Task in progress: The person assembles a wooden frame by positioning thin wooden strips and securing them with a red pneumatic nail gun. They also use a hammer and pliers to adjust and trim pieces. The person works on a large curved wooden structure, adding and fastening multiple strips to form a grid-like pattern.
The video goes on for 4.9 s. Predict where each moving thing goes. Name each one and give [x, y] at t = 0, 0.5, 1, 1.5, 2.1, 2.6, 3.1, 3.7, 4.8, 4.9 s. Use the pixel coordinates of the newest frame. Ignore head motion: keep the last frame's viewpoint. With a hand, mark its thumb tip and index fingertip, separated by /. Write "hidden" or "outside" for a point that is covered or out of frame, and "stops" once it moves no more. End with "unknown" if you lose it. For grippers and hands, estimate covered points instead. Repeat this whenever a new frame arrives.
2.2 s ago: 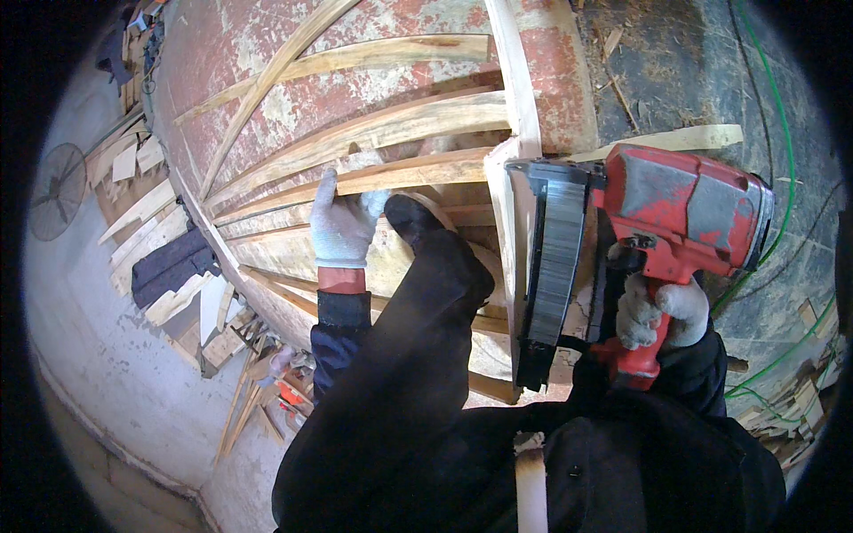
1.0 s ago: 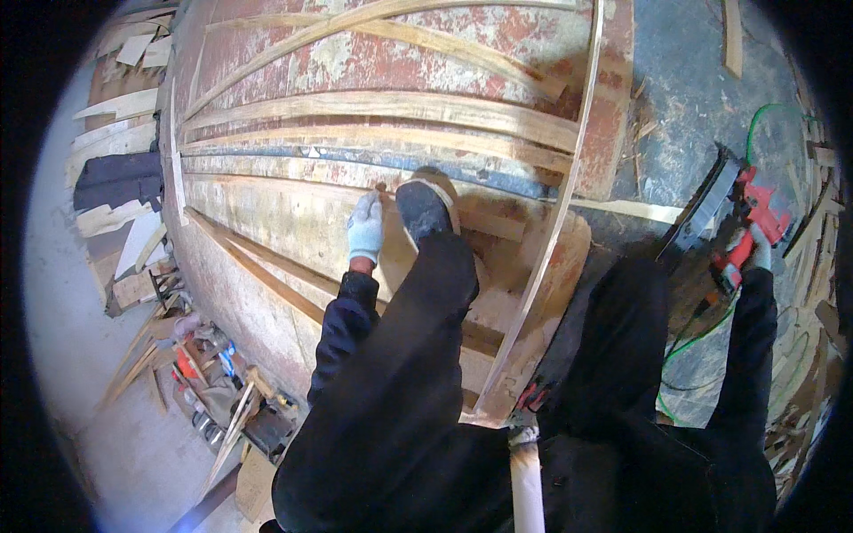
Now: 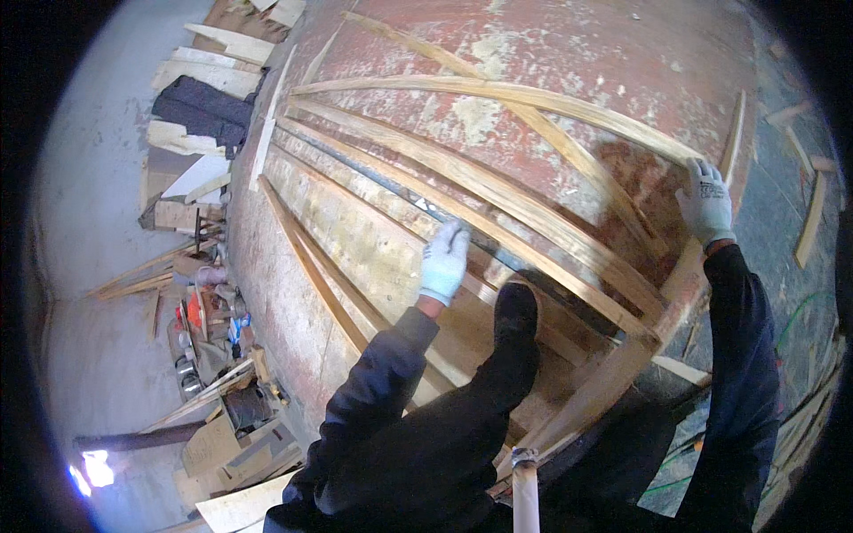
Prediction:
red pneumatic nail gun: hidden hidden hidden [769, 373] [769, 373] [769, 373] [769, 373] [751, 384] stops
long thin wooden strip: [486, 89] [469, 102] [448, 140] [445, 133] [448, 100] [476, 102] stops
long thin wooden strip: [533, 120] [533, 120] [533, 120] [533, 120] [533, 120] [539, 126] hidden hidden [706, 112] [706, 112]
left hand: [464, 232]/[464, 225] [468, 200]/[471, 191] [505, 152]/[511, 152] [519, 175]/[518, 172] [493, 137]/[499, 136] [534, 203]/[536, 195] [528, 213]/[533, 203] [458, 256]/[453, 245] [562, 258]/[559, 241] [551, 276]/[552, 258]
right hand: [687, 191]/[692, 158] [668, 190]/[679, 170] [628, 258]/[648, 225] [623, 278]/[645, 252] [636, 227]/[647, 214] [631, 239]/[648, 214] [751, 99]/[759, 91] [733, 417]/[737, 416] [745, 394]/[747, 390] [753, 390]/[750, 388]

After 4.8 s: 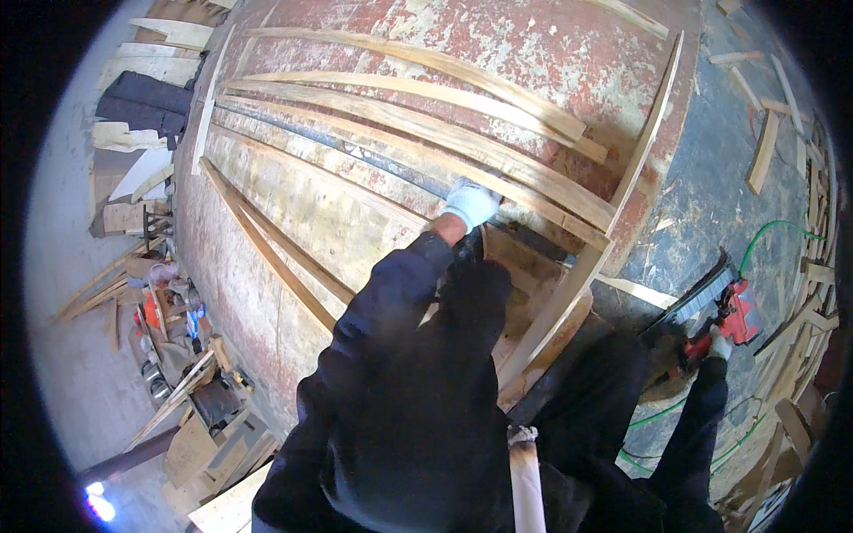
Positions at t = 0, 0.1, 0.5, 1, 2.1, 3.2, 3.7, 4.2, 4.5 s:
red pneumatic nail gun: [717, 309] [716, 313] [743, 315] [724, 304] [718, 297] [765, 154] [760, 153] stops
left hand: [502, 190]/[498, 175] [491, 205]/[490, 189] [430, 282]/[424, 263] [419, 323]/[414, 306] [423, 297]/[419, 282] [540, 148]/[532, 137] [339, 69]/[342, 63] [370, 97]/[363, 91] [353, 93]/[345, 92]
right hand: [712, 324]/[713, 321] [720, 320]/[717, 318] [745, 320]/[745, 314] [722, 326]/[727, 316] [715, 322]/[719, 319] [753, 169]/[766, 154] [743, 180]/[759, 157] [743, 181]/[760, 162] [741, 181]/[752, 162]

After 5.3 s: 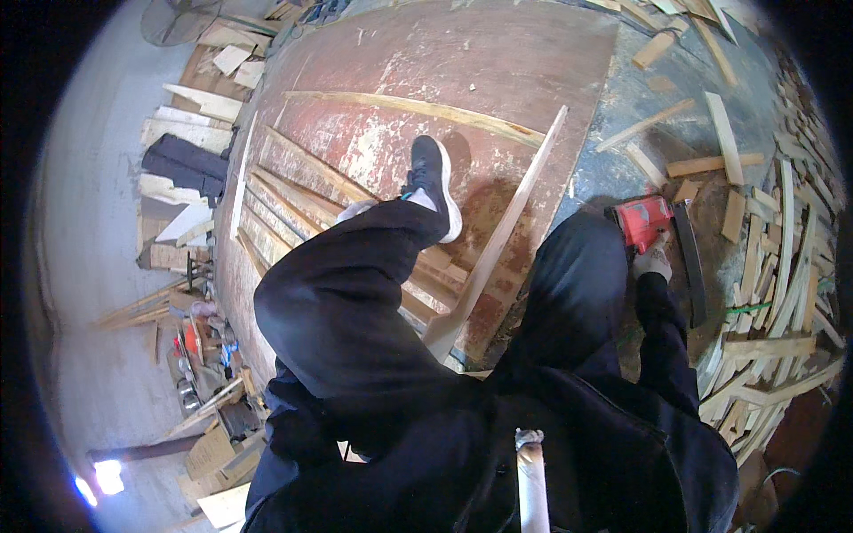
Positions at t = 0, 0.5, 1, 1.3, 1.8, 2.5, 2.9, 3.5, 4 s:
red pneumatic nail gun: [656, 237] [656, 234] [656, 237] [604, 231] stops
long thin wooden strip: [413, 107] [413, 107] [413, 107] [413, 107] [405, 109] [406, 107] [418, 102] [417, 89] [432, 86]
left hand: [359, 351]/[360, 344] [412, 221]/[415, 210] [484, 154]/[483, 145] [484, 150]/[487, 148] [465, 127]/[473, 128] [449, 111]/[458, 114] [460, 108]/[467, 111] [464, 102]/[468, 108] [486, 101]/[484, 87]
right hand: [639, 250]/[669, 231] [648, 256]/[675, 242] [656, 265]/[682, 252] [604, 180]/[609, 156] [528, 157]/[530, 133] [519, 147]/[522, 144] [529, 136]/[537, 145] [533, 125]/[537, 119] [551, 123]/[555, 111]

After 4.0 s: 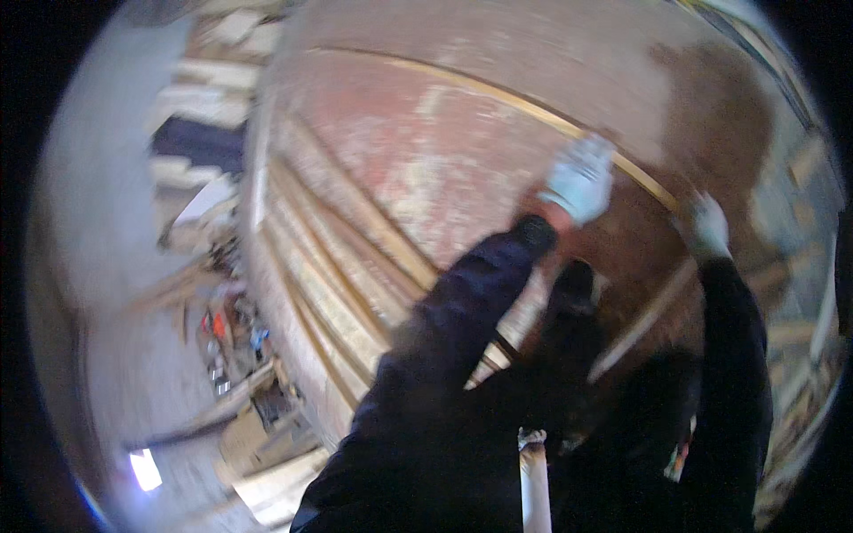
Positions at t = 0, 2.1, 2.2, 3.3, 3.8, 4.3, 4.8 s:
red pneumatic nail gun: [681, 456] [768, 418] [772, 417] [757, 327] [749, 319] stops
long thin wooden strip: [513, 100] [556, 127] [556, 127] [555, 130] [537, 127] stops
left hand: [609, 177]/[608, 149] [683, 220]/[697, 215] [683, 220]/[697, 216] [677, 223]/[693, 212] [644, 195]/[652, 180] stops
right hand: [677, 219]/[685, 200] [745, 437]/[747, 432] [749, 438]/[750, 432] [745, 338]/[736, 351] [737, 328]/[727, 344] stops

